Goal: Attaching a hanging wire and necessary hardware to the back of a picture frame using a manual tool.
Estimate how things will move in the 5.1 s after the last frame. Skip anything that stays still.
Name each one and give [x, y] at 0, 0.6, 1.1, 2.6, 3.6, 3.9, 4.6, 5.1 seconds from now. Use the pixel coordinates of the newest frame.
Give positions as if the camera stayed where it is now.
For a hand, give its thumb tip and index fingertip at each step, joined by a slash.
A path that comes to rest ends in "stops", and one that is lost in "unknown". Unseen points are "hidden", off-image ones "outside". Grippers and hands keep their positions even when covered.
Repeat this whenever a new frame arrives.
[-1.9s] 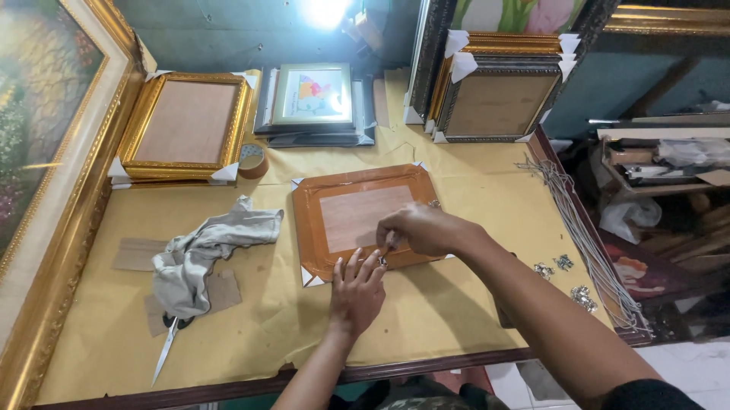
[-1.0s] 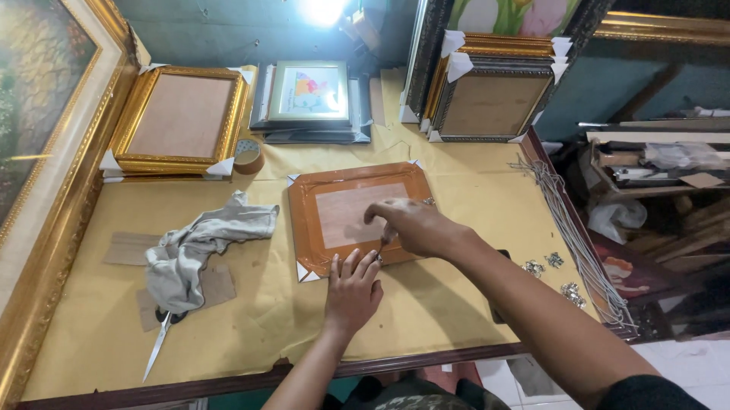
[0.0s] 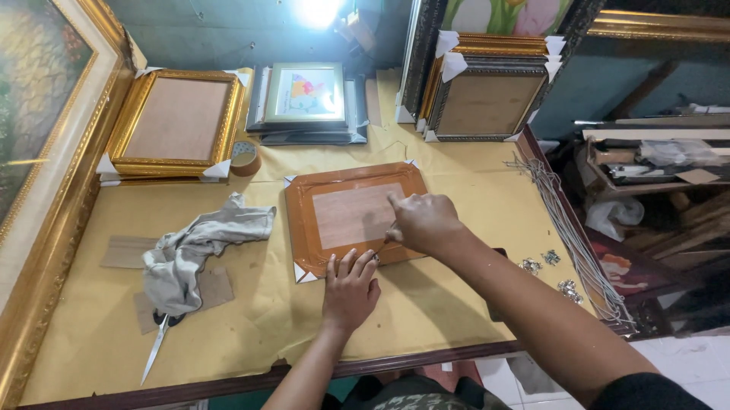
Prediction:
right hand: [386, 232]/[397, 208] [406, 226]/[385, 234] [386, 220]/[395, 213] [395, 251]/[375, 200] [381, 240]/[392, 198] [390, 229]/[393, 208] [384, 220]/[392, 213] [401, 237]/[361, 226]

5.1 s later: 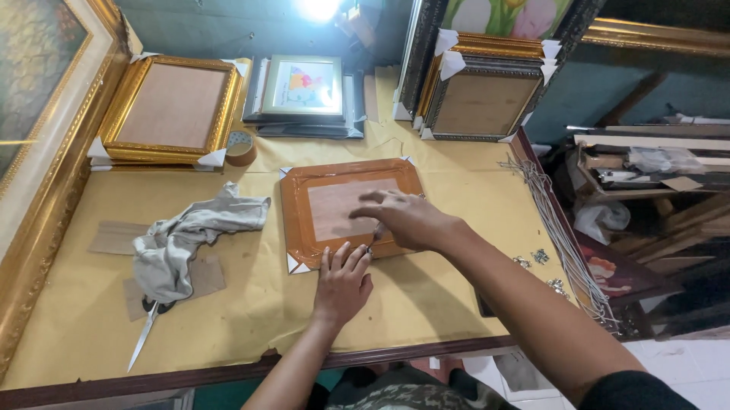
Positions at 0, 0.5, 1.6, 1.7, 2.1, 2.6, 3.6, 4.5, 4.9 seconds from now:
right hand: [395, 230]/[356, 217] [387, 228]/[382, 200] [390, 228]/[367, 212] [368, 232]/[372, 192] [385, 229]/[379, 203] [384, 237]/[378, 213] [387, 227]/[374, 195] [377, 234]/[372, 221] [366, 249]/[361, 188]

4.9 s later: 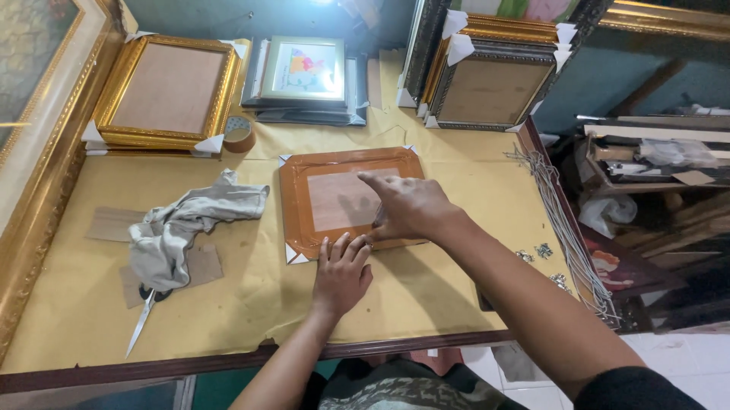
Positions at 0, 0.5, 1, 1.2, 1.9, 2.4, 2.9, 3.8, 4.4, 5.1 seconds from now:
right hand: [367, 242]/[363, 179] [373, 228]/[371, 213] [377, 196]/[397, 200] [379, 208]/[388, 207] [374, 205]/[387, 200] [368, 231]/[368, 183] [390, 216]/[377, 224] [375, 219]/[378, 222] [385, 213]/[384, 196] [380, 198]/[388, 194]

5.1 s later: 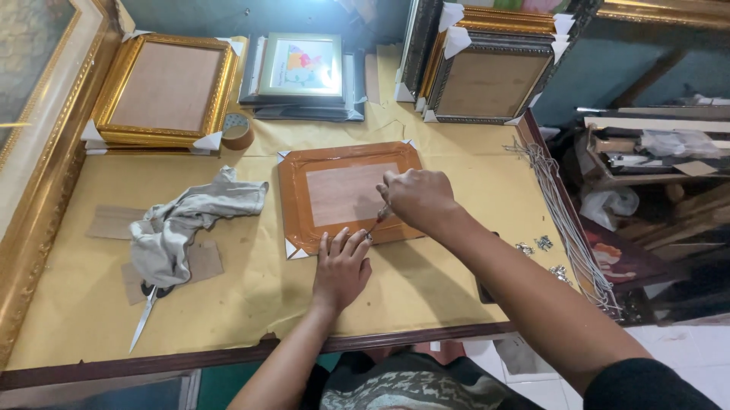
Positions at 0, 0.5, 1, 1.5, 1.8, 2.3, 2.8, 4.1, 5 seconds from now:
right hand: [379, 192]/[388, 188] [384, 205]/[370, 191] [384, 205]/[380, 190] [373, 195]/[398, 192] [387, 209]/[381, 174] [387, 216]/[387, 178] [389, 209]/[381, 214] [390, 191]/[400, 191] [380, 197]/[384, 192]

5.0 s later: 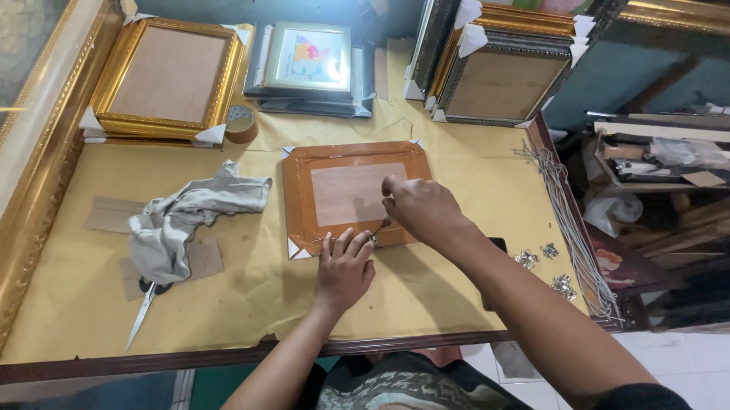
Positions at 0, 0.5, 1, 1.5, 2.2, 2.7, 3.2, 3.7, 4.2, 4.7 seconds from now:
small screwdriver: [388, 218] [393, 213] [396, 208] [398, 215] [389, 220] [383, 217] [385, 219] [386, 228] [403, 205] [409, 209]
right hand: [388, 202]/[392, 197] [395, 227]/[385, 173] [399, 214]/[398, 198] [410, 203]/[418, 190] [385, 220]/[392, 191] [401, 212]/[373, 218] [387, 200]/[388, 193] [383, 234]/[366, 235] [381, 204]/[396, 217] [397, 211]/[400, 205]

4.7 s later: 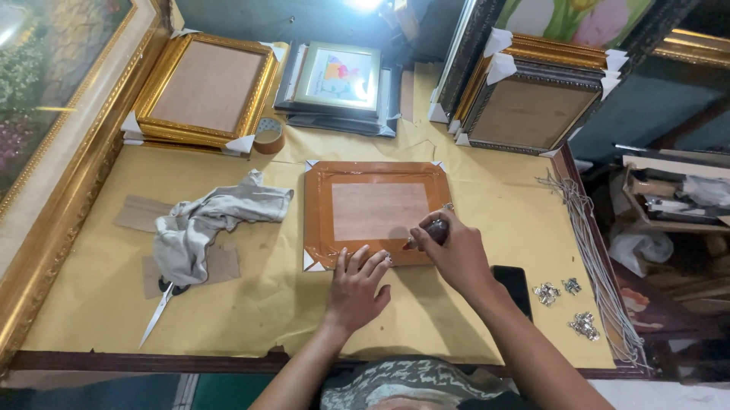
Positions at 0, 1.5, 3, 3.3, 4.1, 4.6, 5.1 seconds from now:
small screwdriver: [428, 233] [422, 243] [410, 238] stops
right hand: [416, 234]/[419, 229] [409, 244]/[414, 236] [405, 241]/[420, 224] [399, 238]/[408, 224] [404, 241]/[408, 216] [384, 215]/[420, 211] [426, 233]/[411, 246]

